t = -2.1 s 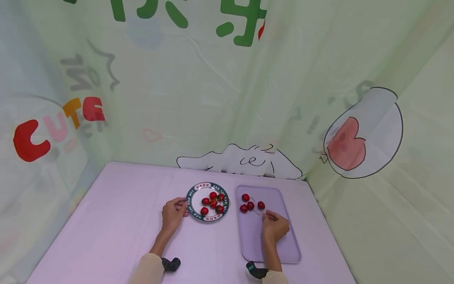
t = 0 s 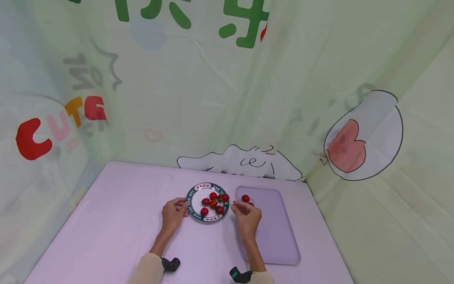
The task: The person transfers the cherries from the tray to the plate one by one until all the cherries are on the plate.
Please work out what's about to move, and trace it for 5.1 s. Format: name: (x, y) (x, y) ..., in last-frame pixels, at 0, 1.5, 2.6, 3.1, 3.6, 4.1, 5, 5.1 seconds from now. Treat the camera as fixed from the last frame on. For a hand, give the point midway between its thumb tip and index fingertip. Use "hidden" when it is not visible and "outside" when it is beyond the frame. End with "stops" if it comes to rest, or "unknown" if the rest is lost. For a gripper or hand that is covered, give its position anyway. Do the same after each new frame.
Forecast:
red cherry with stem: (225, 198) (212, 213) stops
right hand: (244, 203) (232, 214) (244, 206) (259, 206) (266, 209) (270, 212) stops

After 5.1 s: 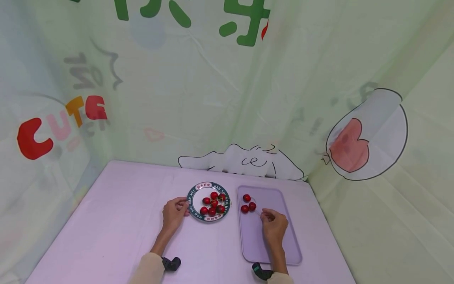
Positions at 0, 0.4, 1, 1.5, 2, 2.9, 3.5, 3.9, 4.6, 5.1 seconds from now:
red cherry with stem: (252, 206) (255, 203) (245, 194) (228, 192) (213, 195) (200, 200) (198, 204) stops
right hand: (273, 211) (277, 209) (267, 200) (250, 197) (236, 197) (221, 199) (217, 201) (218, 201) (246, 193) (253, 194)

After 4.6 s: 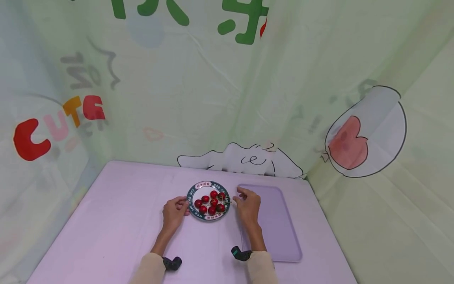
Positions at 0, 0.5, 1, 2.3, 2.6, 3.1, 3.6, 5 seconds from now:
red cherry with stem: (243, 208) (243, 208) (243, 208) (244, 201) (241, 198) (231, 194) (223, 195) (210, 192)
right hand: (246, 192) (253, 193) (254, 193) (257, 190) (253, 187) (245, 185) (236, 185) (223, 182)

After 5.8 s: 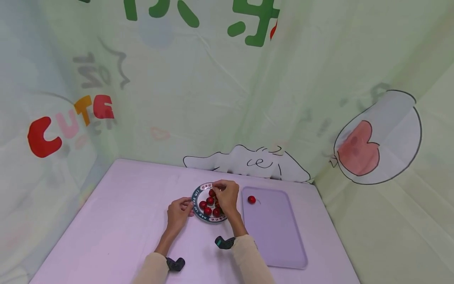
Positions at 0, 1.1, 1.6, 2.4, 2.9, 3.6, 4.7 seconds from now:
right hand: (224, 183) (233, 191) (252, 190) (270, 194) (270, 197) (272, 201) (274, 201)

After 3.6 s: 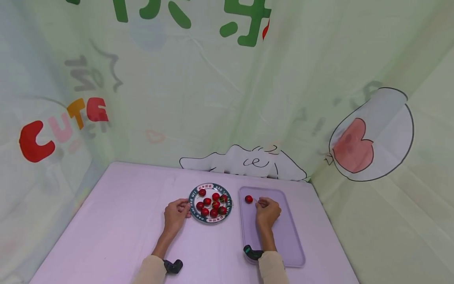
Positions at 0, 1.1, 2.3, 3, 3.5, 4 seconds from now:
red cherry with stem: (248, 199) (248, 202) (248, 200) (242, 195) (234, 194) (227, 193)
right hand: (269, 200) (271, 200) (270, 197) (264, 192) (257, 190) (248, 186)

